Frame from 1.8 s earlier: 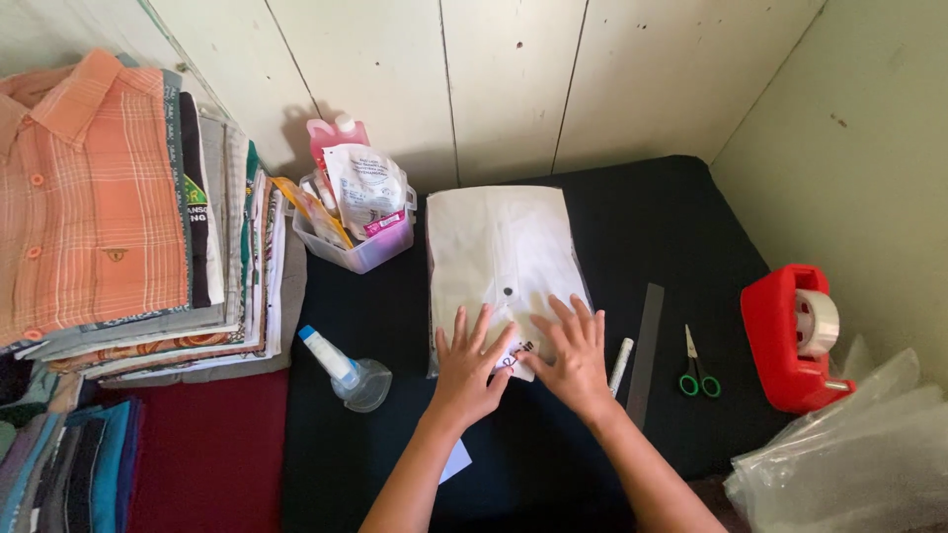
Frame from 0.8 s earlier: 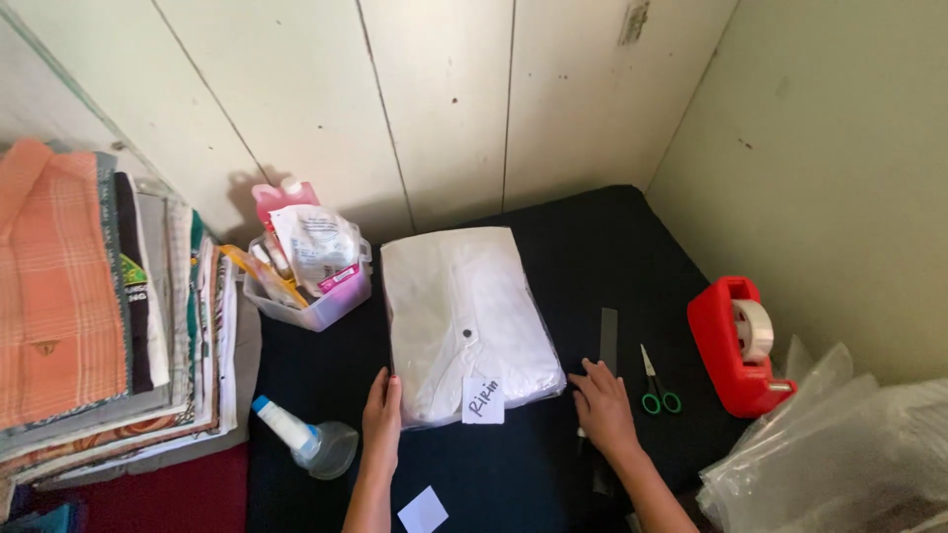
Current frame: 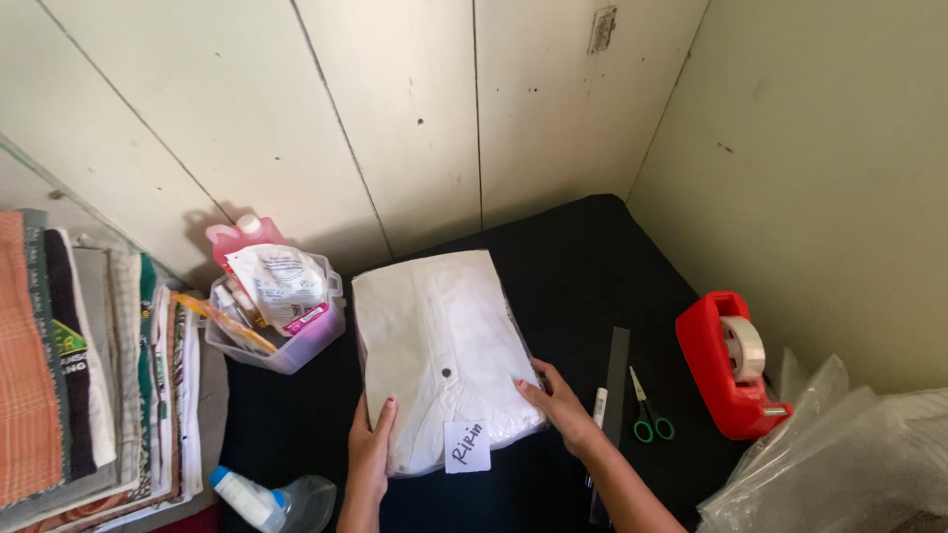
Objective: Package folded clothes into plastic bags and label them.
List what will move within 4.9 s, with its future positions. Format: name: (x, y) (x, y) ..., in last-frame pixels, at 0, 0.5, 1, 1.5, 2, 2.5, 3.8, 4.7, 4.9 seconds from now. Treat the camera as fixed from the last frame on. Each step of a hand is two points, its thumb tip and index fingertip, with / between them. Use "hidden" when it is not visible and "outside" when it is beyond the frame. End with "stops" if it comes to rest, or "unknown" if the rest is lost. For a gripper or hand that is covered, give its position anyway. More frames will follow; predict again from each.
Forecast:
bagged stack of clothes with name label: (443, 360) (500, 308) (553, 263) (553, 260) (576, 243) (584, 229) stops
small blank white paper: hidden hidden hidden hidden hidden hidden outside (673, 432) (673, 432)
left hand: (391, 400)/(381, 381) (460, 342)/(445, 331) (520, 319)/(480, 302) (537, 352)/(494, 304) (564, 328)/(521, 284) (575, 319)/(524, 276) outside (323, 518)/(253, 504) (336, 507)/(312, 485)
right hand: (519, 380)/(533, 362) (589, 326)/(585, 321) (634, 302)/(640, 284) (641, 296)/(644, 288) (668, 276)/(676, 267) (673, 268)/(689, 255) outside/(468, 510) (559, 487)/(572, 445) (577, 470)/(583, 443)

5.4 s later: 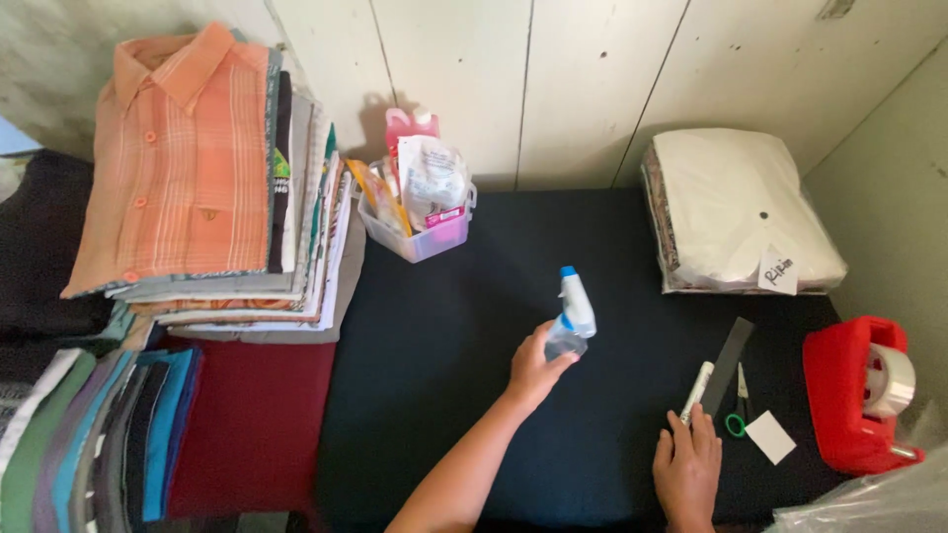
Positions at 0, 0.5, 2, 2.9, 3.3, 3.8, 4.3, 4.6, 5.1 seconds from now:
clear spray bottle with blue and white nozzle: (570, 321) (599, 300) (724, 316) stops
folded orange plaid shirt: (178, 163) (178, 163) (178, 163) (178, 163) (178, 163) (178, 163) (178, 150) (215, 196) (422, 317)
left hand: (575, 355)/(558, 322) (602, 338)/(585, 306) (558, 485)/(566, 458) (351, 392)/(331, 366) (240, 301)/(230, 280) (208, 286)/(238, 257) (167, 212)/(192, 179) (163, 179)/(203, 115) (368, 225)/(432, 198)
right hand: (667, 433)/(676, 416) (667, 438)/(673, 416) (660, 413)/(667, 393) (518, 463)/(506, 445) (499, 410)/(482, 397) (278, 287)/(240, 257) (202, 201)/(176, 182) (287, 240)/(263, 216) (542, 356)/(530, 332)

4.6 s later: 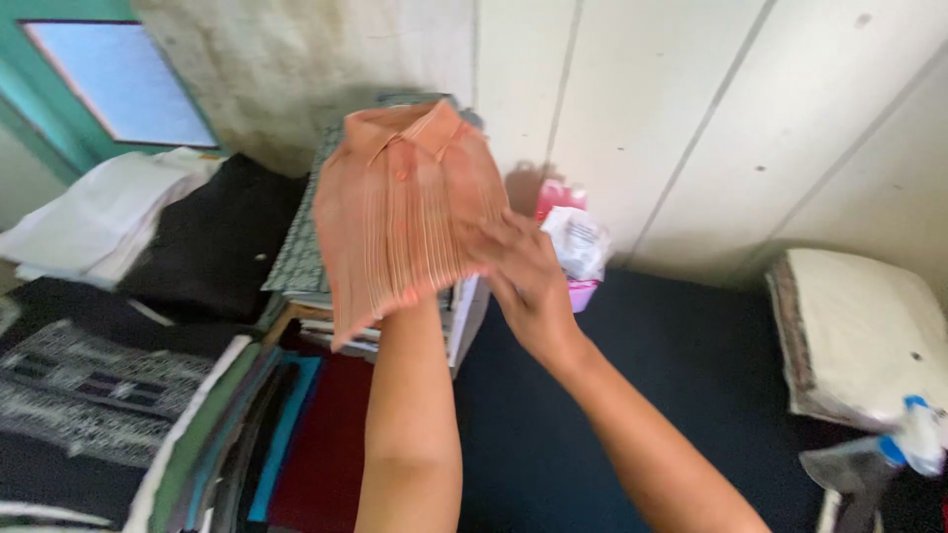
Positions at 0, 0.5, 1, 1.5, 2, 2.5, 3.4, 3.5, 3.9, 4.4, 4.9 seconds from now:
clear spray bottle with blue and white nozzle: (877, 453) (877, 453) (877, 453) (877, 453) (877, 453) (800, 440) outside (826, 517) outside (848, 445) (873, 473)
folded orange plaid shirt: (407, 215) (567, 370) (637, 430) (646, 439) (666, 482) stops
left hand: (382, 194)/(430, 145) (542, 272)/(600, 259) (554, 358)/(596, 370) (553, 494)/(534, 459) (546, 519)/(536, 478) (558, 515)/(555, 484) (552, 516)/(553, 497) (552, 518)/(554, 498) (547, 513)/(549, 495) (545, 511)/(547, 492) (516, 450)/(510, 424)
right hand: (485, 273)/(476, 248) (690, 441)/(665, 410) (699, 496)/(689, 480) (696, 522)/(705, 495) (791, 477)/(837, 473) (762, 425)/(776, 411) (689, 514)/(679, 488) (760, 477)/(776, 462) outside (803, 407)/(824, 405) (803, 501)/(835, 490)

